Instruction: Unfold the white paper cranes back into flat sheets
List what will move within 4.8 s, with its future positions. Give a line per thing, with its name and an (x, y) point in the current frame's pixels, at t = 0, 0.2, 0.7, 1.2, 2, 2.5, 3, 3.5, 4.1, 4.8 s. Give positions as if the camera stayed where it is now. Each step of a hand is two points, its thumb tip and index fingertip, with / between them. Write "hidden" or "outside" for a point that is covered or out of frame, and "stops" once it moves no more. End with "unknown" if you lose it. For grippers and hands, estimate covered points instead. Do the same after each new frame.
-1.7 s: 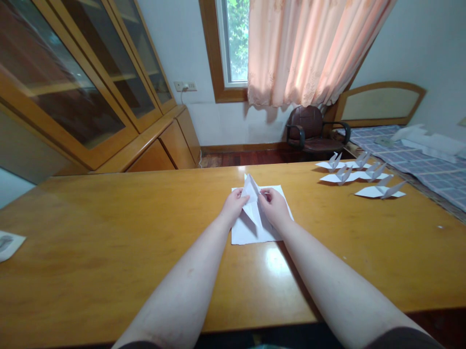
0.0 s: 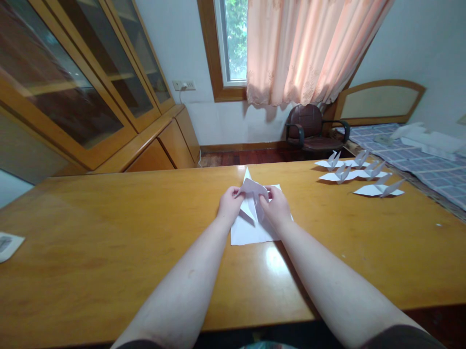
left hand: (245, 193)/(244, 194) (246, 193)/(244, 193) (240, 194)/(245, 188) (246, 192)/(241, 183) (251, 198)/(251, 190) (247, 195)/(244, 184) (249, 193)/(242, 183) (244, 194)/(241, 188) (246, 193)/(243, 187) (246, 196)/(246, 189)
right hand: (262, 195)/(262, 191) (266, 194)/(263, 189) (272, 193)/(264, 189) (260, 193)/(261, 185) (263, 189)/(254, 194) (256, 194)/(252, 193) (254, 196)/(251, 198) (254, 196)/(252, 200) (255, 196)/(252, 196) (259, 193)/(263, 183)

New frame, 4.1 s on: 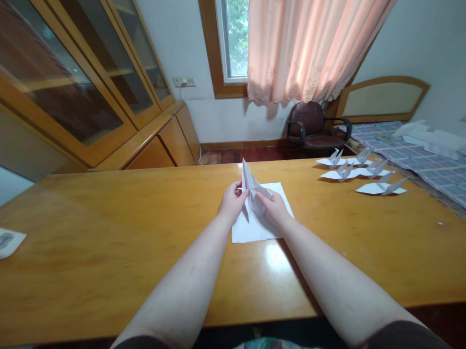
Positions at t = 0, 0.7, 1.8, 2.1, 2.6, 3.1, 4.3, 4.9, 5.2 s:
right hand: (257, 193)/(253, 193) (261, 191)/(265, 180) (266, 190)/(265, 192) (262, 197)/(264, 200) (264, 193)/(265, 194) (264, 193)/(266, 192) (260, 193)/(266, 195) (261, 192)/(266, 195) (266, 192)/(270, 197)

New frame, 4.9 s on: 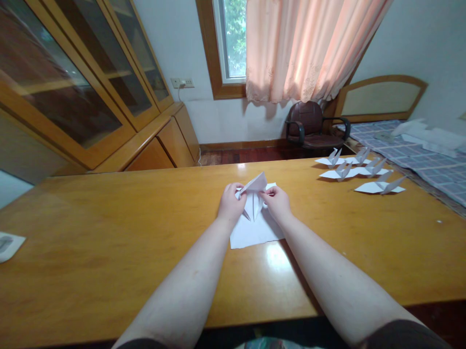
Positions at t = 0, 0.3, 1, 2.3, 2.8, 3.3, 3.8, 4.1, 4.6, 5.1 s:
white paper crane / creased sheet: (254, 194) (253, 195) (252, 194) (252, 194) (255, 190) (261, 207) (263, 214) stops
left hand: (243, 194)/(244, 189) (242, 193)/(243, 190) (236, 191)/(238, 189) (228, 181)/(234, 187) (242, 188)/(237, 184) (245, 199)/(246, 193) (245, 202)/(245, 200) (252, 203)/(247, 192) (253, 208)/(252, 194) (243, 198)/(230, 185)
right hand: (260, 192)/(265, 196) (265, 193)/(269, 198) (268, 192)/(267, 191) (274, 194)/(267, 189) (266, 210)/(251, 208) (280, 195)/(282, 194) (278, 201)/(281, 196) (278, 198)/(280, 195) (253, 208)/(251, 193) (266, 192)/(266, 181)

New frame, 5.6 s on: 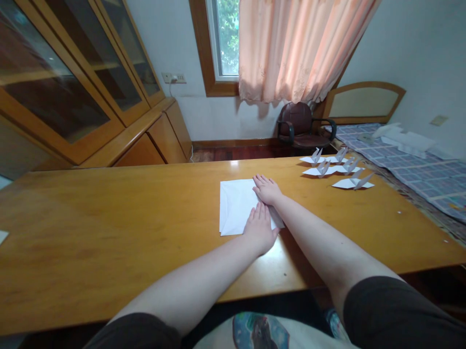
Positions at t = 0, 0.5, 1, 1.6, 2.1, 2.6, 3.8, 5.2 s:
left hand: (279, 228)/(266, 207) (297, 269)/(297, 245) (269, 217)/(257, 195) (245, 200)/(233, 185) (229, 189)/(221, 178) (223, 186)/(219, 181) (218, 181)/(219, 174) (227, 185)/(226, 179)
right hand: (254, 187)/(254, 177) (253, 188)/(253, 177) (253, 188)/(254, 178) (253, 188)/(254, 177) (253, 188)/(254, 178) (277, 178)/(275, 179) (256, 191)/(262, 180) (352, 177)/(368, 180)

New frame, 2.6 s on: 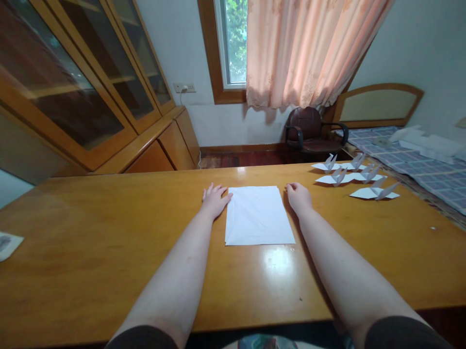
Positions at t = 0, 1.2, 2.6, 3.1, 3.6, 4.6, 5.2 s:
white paper crane: (376, 193) (376, 193) (375, 192) (362, 179) (265, 197) (259, 205) (261, 200)
left hand: (231, 194)/(227, 189) (226, 189)/(227, 182) (235, 193)/(235, 186) (232, 191)/(234, 185) (249, 194)/(249, 185) (247, 189)/(249, 194) (247, 189)/(248, 186)
right hand: (288, 186)/(286, 187) (266, 201)/(272, 188) (373, 187)/(392, 190) (368, 180)/(370, 179) (271, 192)/(269, 194) (260, 199)/(261, 202) (266, 192)/(265, 195)

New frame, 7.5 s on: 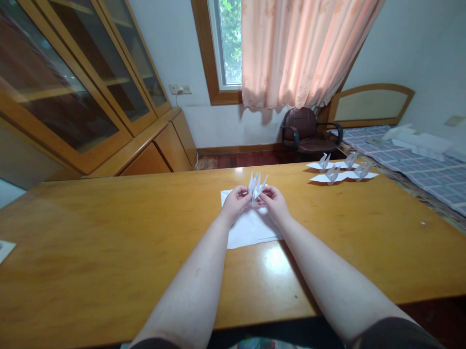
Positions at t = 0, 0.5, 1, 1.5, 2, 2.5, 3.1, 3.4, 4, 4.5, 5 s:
left hand: (253, 195)/(250, 193) (253, 197)/(247, 195) (250, 197)/(249, 185) (251, 196)/(253, 196) (251, 195)/(249, 199) (241, 189)/(242, 191) (241, 187)/(240, 186) (250, 193)/(251, 190) (245, 190)/(245, 183) (249, 193)/(247, 185) (254, 198)/(254, 187)
right hand: (259, 193)/(261, 192) (253, 201)/(257, 192) (261, 192)/(260, 196) (256, 197)/(258, 192) (255, 196)/(258, 197) (262, 193)/(262, 191) (267, 188)/(268, 184) (255, 197)/(262, 185) (265, 189)/(264, 188) (263, 188)/(264, 188) (256, 197)/(254, 195)

